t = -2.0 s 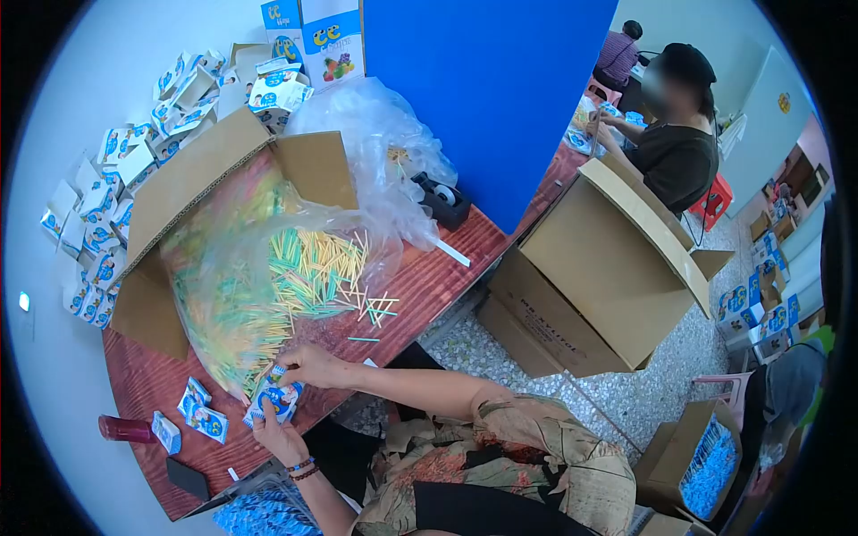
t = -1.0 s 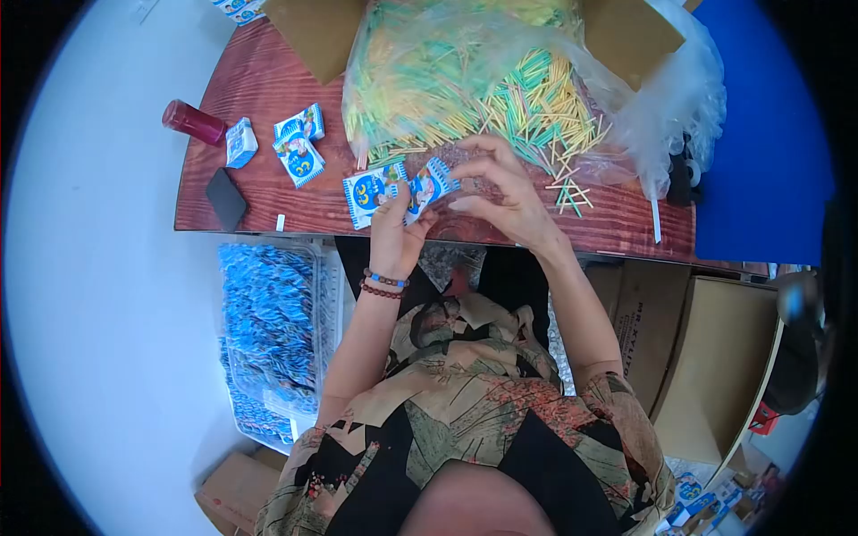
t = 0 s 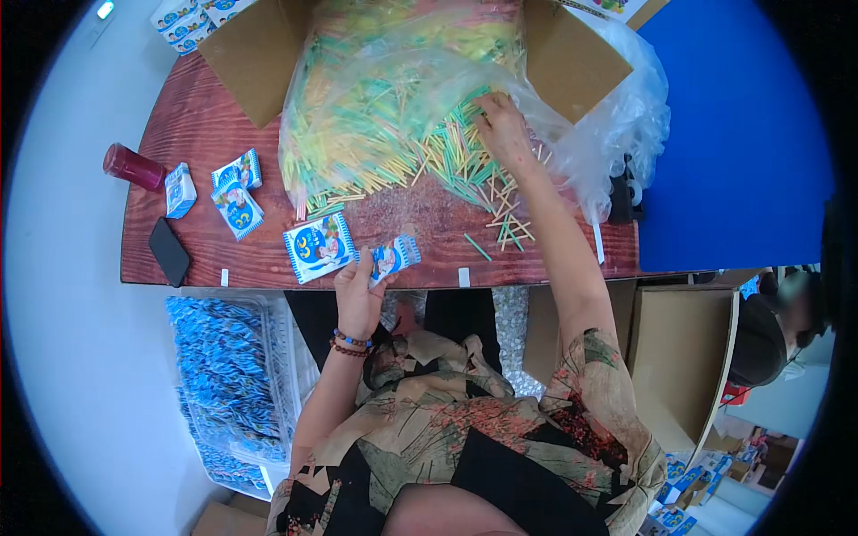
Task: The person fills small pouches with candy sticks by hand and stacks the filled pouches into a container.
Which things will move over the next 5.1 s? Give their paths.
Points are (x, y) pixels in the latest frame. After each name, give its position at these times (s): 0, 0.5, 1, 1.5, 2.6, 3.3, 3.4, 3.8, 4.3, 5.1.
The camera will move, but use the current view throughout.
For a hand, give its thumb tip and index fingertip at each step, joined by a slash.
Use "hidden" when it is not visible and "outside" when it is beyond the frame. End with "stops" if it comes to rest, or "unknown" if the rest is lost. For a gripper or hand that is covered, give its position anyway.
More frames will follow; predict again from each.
blue and white candy pouch: (393, 257) (393, 259) (394, 260) (393, 259) (390, 231) (410, 191) (415, 180) (414, 169) (383, 166) (289, 202)
left hand: (362, 251)/(379, 258) (362, 250)/(378, 255) (363, 253)/(378, 253) (361, 253)/(376, 254) (365, 230)/(380, 231) (386, 189)/(399, 187) (390, 180)/(403, 174) (389, 170)/(403, 163) (362, 178)/(377, 163) (282, 220)/(282, 208)
right hand: (481, 118)/(477, 103) (479, 111)/(463, 94) (494, 110)/(485, 99) (433, 205)/(431, 192) (438, 190)/(425, 191) (445, 169)/(430, 145) (450, 159)/(431, 136) (457, 145)/(443, 124) (466, 120)/(442, 112) (286, 200)/(289, 198)

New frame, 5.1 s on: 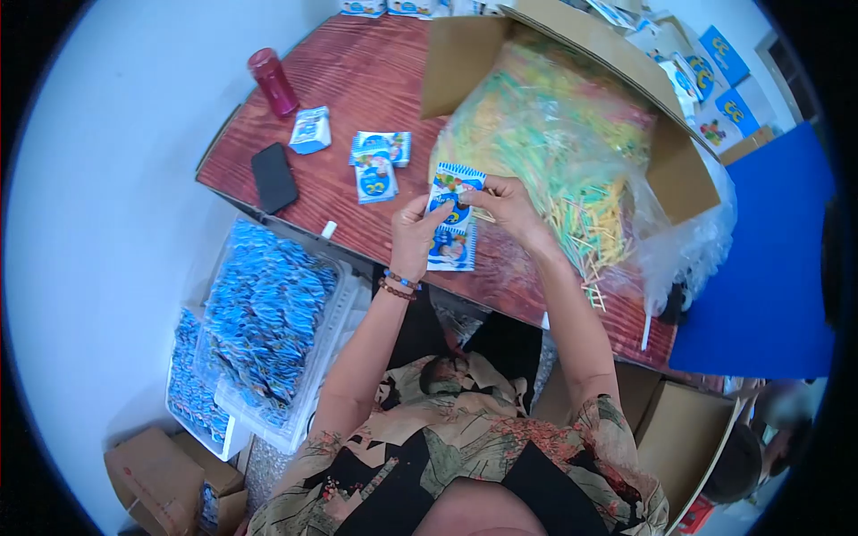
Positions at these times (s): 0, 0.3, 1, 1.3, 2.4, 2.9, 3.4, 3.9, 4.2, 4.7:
blue and white candy pouch: (454, 194) (375, 183) stops
blue and white candy pouch: (452, 247) (452, 247) (452, 247) (446, 241) (503, 256) (506, 265) (503, 266) (505, 273) (519, 285) (519, 287)
left hand: (449, 205)/(451, 196) (374, 196)/(346, 177) (427, 226)/(412, 204) (437, 226)/(424, 220) (488, 245)/(492, 238) (496, 257)/(498, 250) (487, 248)/(490, 244) (487, 256)/(493, 255) (501, 266)/(506, 269) (502, 270)/(506, 268)
right hand: (460, 191)/(457, 191) (382, 175)/(392, 174) (543, 243)/(545, 242) (545, 241)/(546, 235) (523, 258)/(518, 253) (524, 268)/(518, 263) (561, 257)/(549, 257) (600, 272)/(603, 264) (590, 308)/(609, 297) (586, 292)/(590, 281)

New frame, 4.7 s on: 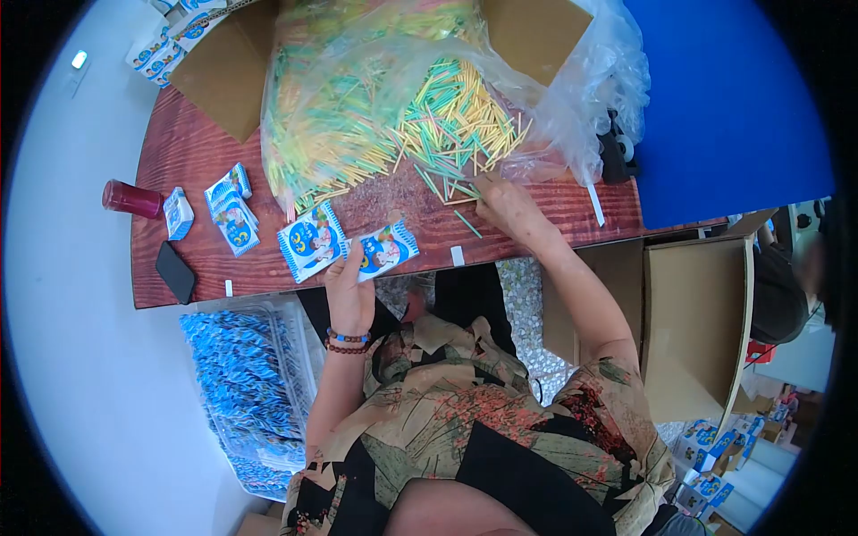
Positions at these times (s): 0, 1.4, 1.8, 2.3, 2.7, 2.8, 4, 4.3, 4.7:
blue and white candy pouch: (383, 251) (383, 249) (381, 248) (380, 247) (382, 199) (382, 200) (369, 179) (360, 175) (347, 165)
bunch of candy sticks: hidden (479, 108) (475, 113) (464, 123) (444, 135) (436, 138) (389, 148) hidden hidden
right hand: (485, 204)/(483, 189) (476, 120)/(472, 104) (462, 120)/(460, 108) (457, 128)/(460, 122) (457, 115)/(443, 112) (450, 121)/(435, 116) (382, 166)/(378, 110) (382, 191)/(349, 127) (379, 158)/(374, 135)

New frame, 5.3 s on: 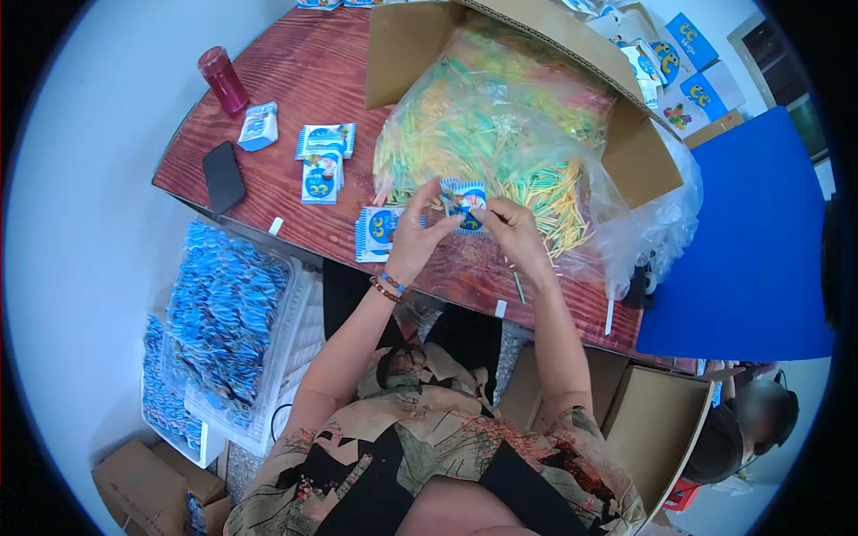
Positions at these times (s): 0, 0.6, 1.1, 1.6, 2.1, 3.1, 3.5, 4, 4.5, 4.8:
blue and white candy pouch: (464, 206) (321, 176) (322, 186) stops
blue and white candy pouch: (379, 232) (379, 232) (379, 232) (394, 220) (437, 242) (442, 259) (447, 260) (463, 262) (452, 272) (453, 274)
left hand: (453, 213)/(442, 182) (315, 192)/(291, 173) (351, 217)/(333, 199) (375, 213)/(365, 209) (429, 233)/(434, 230) (443, 255)/(447, 248) (431, 249)/(438, 246) (449, 251)/(456, 258) (441, 262)/(448, 259) (442, 262)/(448, 261)
right hand: (480, 212)/(484, 218) (328, 171)/(337, 179) (508, 325)/(509, 331) (481, 342)/(478, 338) (465, 244)/(465, 249) (472, 260)/(466, 255) (478, 261)/(472, 262) (487, 278)/(482, 268) (578, 237)/(569, 221) (572, 233)/(566, 220)

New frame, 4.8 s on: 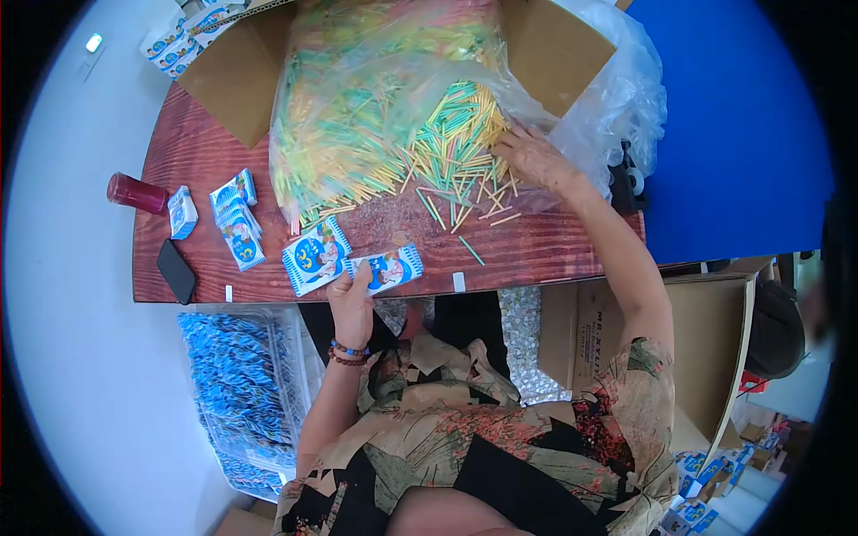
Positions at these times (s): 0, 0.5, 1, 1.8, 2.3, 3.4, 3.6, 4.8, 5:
blue and white candy pouch: (387, 269) (388, 270) (387, 271) (382, 258) (367, 226) (421, 153) (426, 150) (367, 190) (324, 210)
bunch of candy sticks: hidden (499, 135) (496, 120) (491, 133) (409, 189) (454, 131) hidden hidden hidden
left hand: (361, 269)/(367, 265) (362, 270)/(368, 264) (364, 269)/(370, 267) (353, 259)/(363, 258) (338, 230)/(358, 228) (397, 156)/(410, 151) (402, 154)/(417, 146) (323, 217)/(309, 194) (322, 229)/(316, 207)
right hand: (510, 163)/(498, 151) (507, 145)/(495, 132) (482, 126)/(475, 127) (474, 133)/(462, 125) (413, 176)/(399, 163) (466, 111)/(438, 96) (464, 112)/(439, 94) (384, 190)/(376, 188) (330, 199)/(327, 207)

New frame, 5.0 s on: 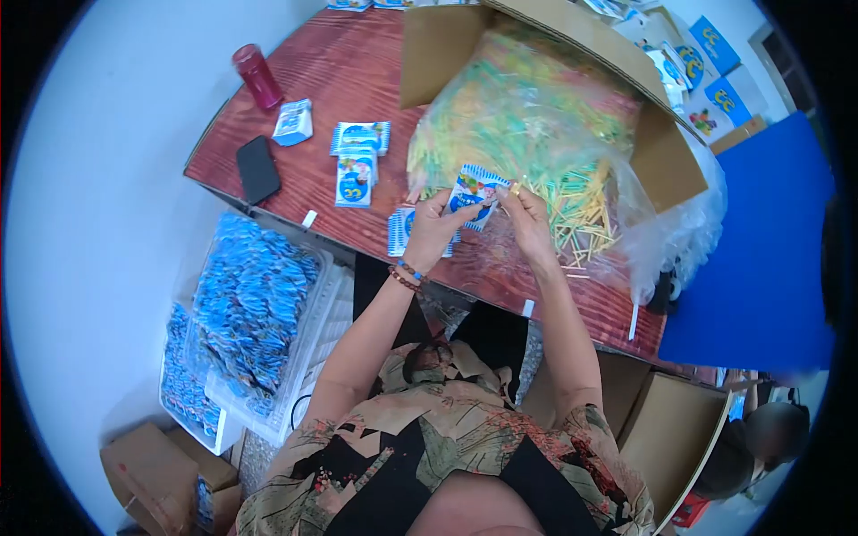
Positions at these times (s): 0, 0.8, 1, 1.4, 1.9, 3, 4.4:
blue and white candy pouch: (476, 196) (355, 177) (348, 190) stops
blue and white candy pouch: (406, 230) (406, 230) (406, 230) (429, 227) (452, 224) (481, 244) (480, 266)
left hand: (476, 210)/(473, 190) (359, 204)/(330, 182) (377, 216)/(353, 195) (418, 218)/(408, 203) (442, 215)/(443, 210) (464, 229)/(471, 227) (469, 247)/(478, 254)
right hand: (500, 190)/(490, 195) (404, 161)/(403, 169) (542, 202)/(544, 192) (553, 215)/(562, 199) (474, 216)/(475, 221) (509, 270)/(511, 250) (582, 220)/(579, 209)

